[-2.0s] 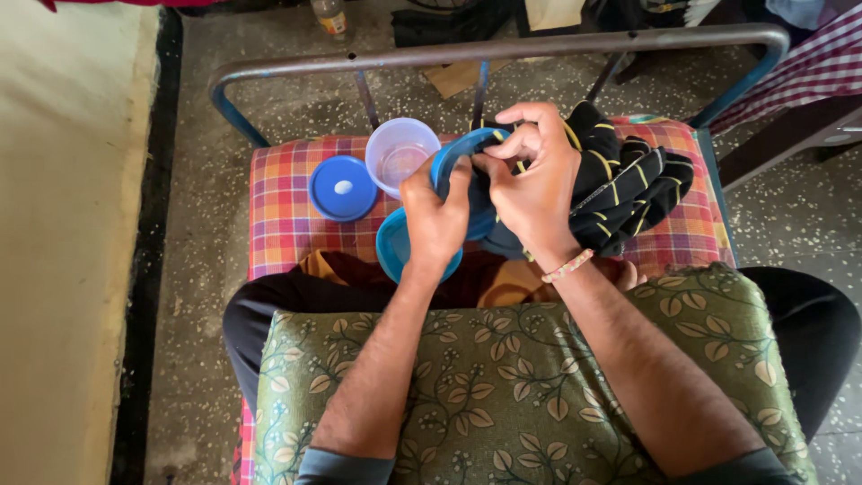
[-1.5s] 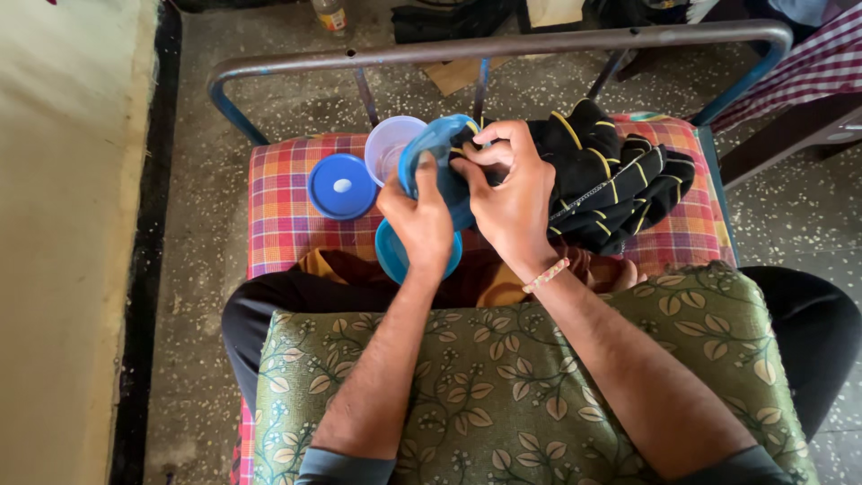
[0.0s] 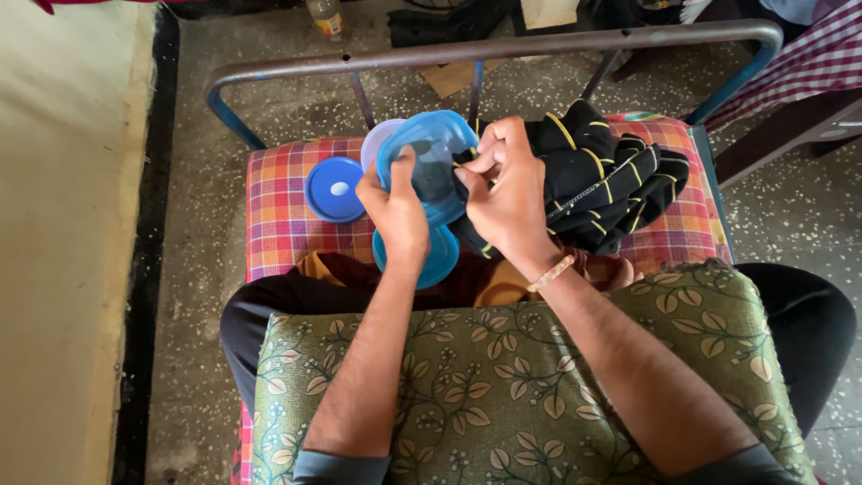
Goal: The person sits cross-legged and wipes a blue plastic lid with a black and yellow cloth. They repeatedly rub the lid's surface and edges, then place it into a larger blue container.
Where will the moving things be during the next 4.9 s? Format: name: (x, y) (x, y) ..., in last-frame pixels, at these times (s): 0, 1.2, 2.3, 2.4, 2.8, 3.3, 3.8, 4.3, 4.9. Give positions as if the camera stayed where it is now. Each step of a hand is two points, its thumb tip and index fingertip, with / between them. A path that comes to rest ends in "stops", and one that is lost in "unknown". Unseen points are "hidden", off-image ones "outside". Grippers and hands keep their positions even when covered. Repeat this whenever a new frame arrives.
translucent blue square lid: (428, 166) (446, 171) (407, 155) (410, 156) (435, 145) (475, 144) (482, 124) (452, 115) (430, 157)
black cloth with yellow stripes: (590, 178) (591, 179) (576, 179) (578, 179) (577, 178) (582, 181) (586, 180) (583, 179) (555, 176)
left hand: (404, 153)/(416, 152) (431, 151)/(437, 154) (379, 148)/(394, 159) (382, 151)/(396, 158) (371, 149)/(411, 143) (422, 151)/(456, 150) (424, 138)/(471, 131) (381, 135)/(428, 121) (384, 126)/(383, 133)
right hand: (462, 168)/(486, 145) (475, 141)/(506, 115) (438, 197)/(449, 183) (434, 203)/(446, 188) (426, 200)/(455, 176) (454, 163)/(482, 149) (468, 154)/(467, 145) (443, 177)/(467, 152) (545, 112)/(580, 101)

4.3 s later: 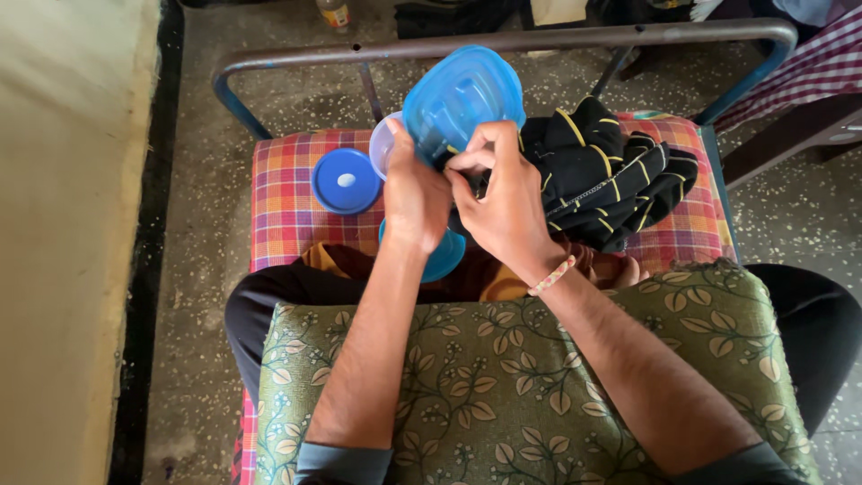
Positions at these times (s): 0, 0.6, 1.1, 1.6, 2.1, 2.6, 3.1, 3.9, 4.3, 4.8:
translucent blue square lid: (463, 106) (440, 148) (476, 171) (439, 144) (423, 150) (452, 160) (454, 164) (420, 137) (430, 136) (421, 134)
black cloth with yellow stripes: (597, 175) (566, 171) (609, 174) (594, 175) (586, 175) (598, 174) (600, 177) (587, 177) (596, 176) (587, 175)
left hand: (391, 125)/(439, 112) (394, 116)/(393, 123) (470, 140)/(471, 129) (442, 131)/(445, 132) (421, 126)/(422, 122) (454, 137)/(458, 128) (455, 138)/(458, 135) (404, 122)/(406, 112) (416, 118)/(414, 102) (399, 119)/(402, 100)
right hand: (453, 169)/(479, 144) (558, 106)/(595, 96) (553, 99)/(574, 103) (471, 157)/(476, 99) (468, 177)/(462, 135) (493, 158)/(484, 135) (491, 154)/(500, 113) (442, 193)/(459, 154) (477, 159)/(487, 136) (440, 198)/(446, 171)

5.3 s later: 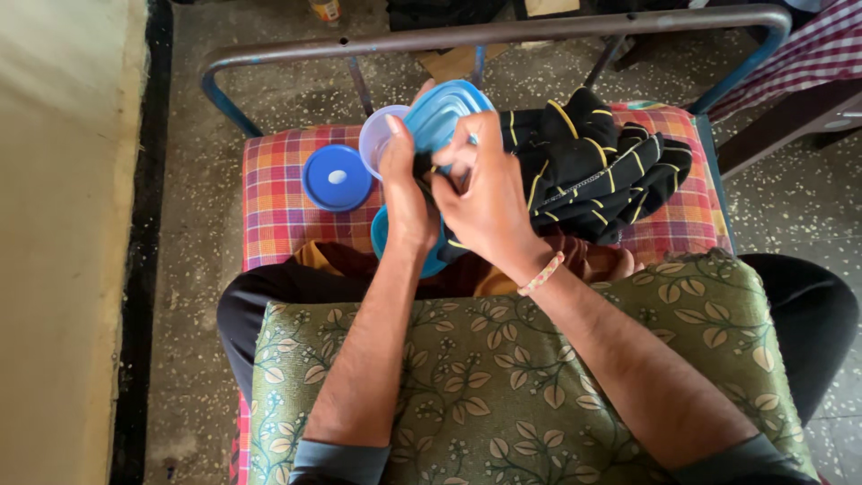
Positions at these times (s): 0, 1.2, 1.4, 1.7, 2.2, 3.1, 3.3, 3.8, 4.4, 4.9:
translucent blue square lid: (447, 124) (435, 115) (436, 116) (436, 116) (436, 116) (462, 121) (443, 121) (483, 120) (453, 126) (442, 99)
left hand: (389, 120)/(432, 90) (370, 115)/(417, 85) (380, 117)/(416, 82) (379, 113)/(415, 85) (375, 113)/(414, 84) (391, 129)/(428, 117) (375, 129)/(403, 112) (430, 149)/(449, 114) (389, 116)/(424, 113) (385, 131)/(407, 117)
right hand: (438, 170)/(464, 139) (481, 145)/(474, 98) (469, 155)/(473, 122) (464, 161)/(467, 134) (456, 167)/(479, 142) (436, 174)/(461, 146) (455, 181)/(467, 148) (453, 147)/(488, 119) (463, 170)/(459, 142) (475, 155)/(480, 128)

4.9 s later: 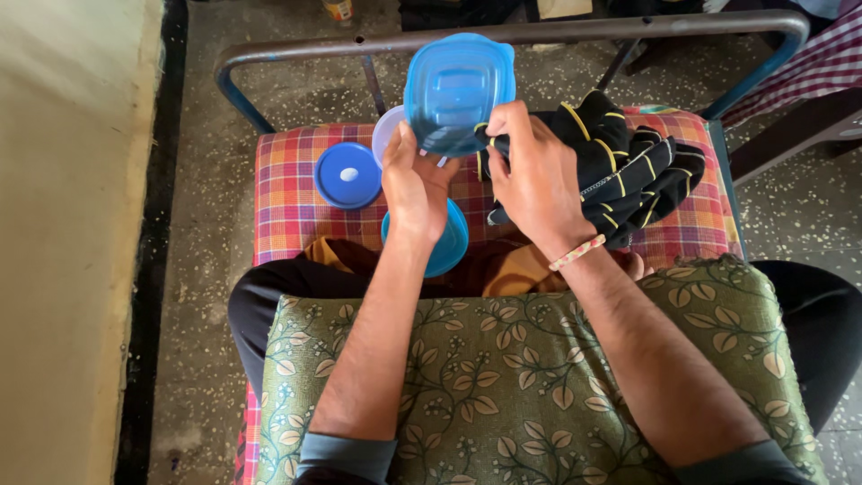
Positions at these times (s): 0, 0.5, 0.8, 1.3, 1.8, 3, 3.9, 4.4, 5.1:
translucent blue square lid: (459, 94) (466, 92) (456, 94) (481, 104) (480, 117) (456, 118) (461, 129) (449, 125) (473, 137)
left hand: (401, 124)/(424, 111) (411, 129)/(433, 123) (398, 129)/(422, 115) (413, 131)/(446, 124) (408, 113)/(446, 113) (406, 118)/(447, 114) (406, 115)/(457, 104) (396, 119)/(443, 99) (458, 135)/(478, 93)
right hand: (491, 150)/(498, 123) (467, 163)/(481, 136) (484, 149)/(498, 124) (457, 166)/(474, 134) (461, 177)/(460, 156) (456, 170)/(473, 141) (500, 131)/(498, 98) (477, 151)/(488, 134) (517, 112)/(559, 84)

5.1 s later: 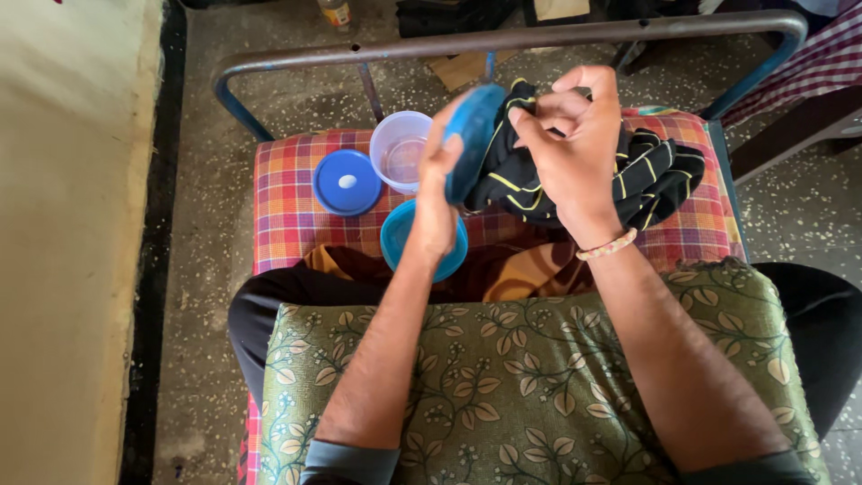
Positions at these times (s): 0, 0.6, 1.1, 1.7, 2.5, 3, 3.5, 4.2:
translucent blue square lid: (470, 141) (466, 147) (469, 153) (453, 147) (469, 150) stops
left hand: (454, 139)/(474, 97) (449, 148)/(474, 117) (451, 141)/(476, 108) (413, 137)/(447, 110) (446, 141)/(478, 115) (444, 148)/(469, 118) (448, 147)/(473, 120) (459, 141)/(475, 107)
right hand: (514, 115)/(556, 87) (486, 146)/(514, 101) (479, 155)/(523, 107) (485, 161)/(507, 106) (487, 142)/(538, 98) (475, 161)/(513, 113) (482, 155)/(525, 103) (485, 142)/(526, 98)

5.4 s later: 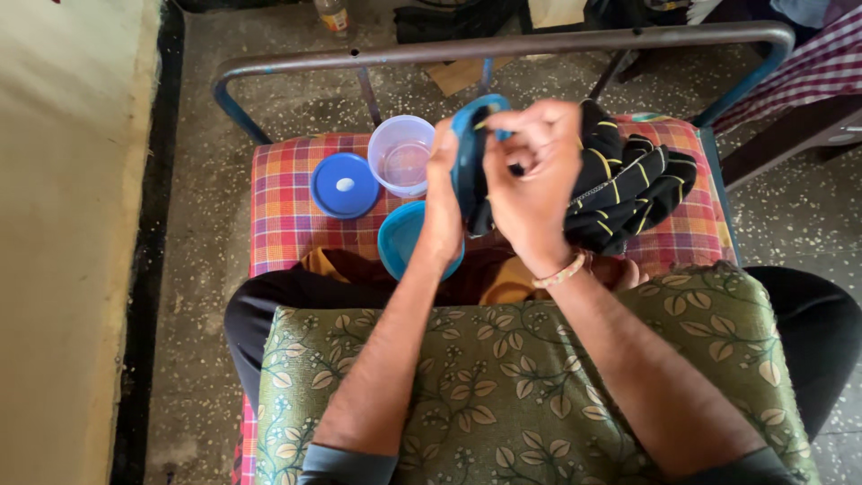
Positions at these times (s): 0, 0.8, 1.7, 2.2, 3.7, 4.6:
translucent blue square lid: (475, 151) (485, 148) (478, 172) (498, 191) (486, 229) hidden
round dark blue lid: (345, 186) (345, 186) (345, 186) (345, 186) (406, 161) (373, 127)
round lavender plastic container: (404, 155) (404, 155) (404, 155) (404, 155) (436, 184) (408, 147)
left hand: (443, 136)/(470, 115) (520, 199)/(460, 92) (503, 214)/(461, 121) (497, 227)/(496, 144) (445, 188)/(405, 121) (389, 119)/(403, 107)
right hand: (495, 137)/(521, 111) (591, 112)/(626, 69) (525, 176)/(547, 180) (640, 183)/(656, 171) (423, 214)/(429, 154) (408, 207)/(406, 128)

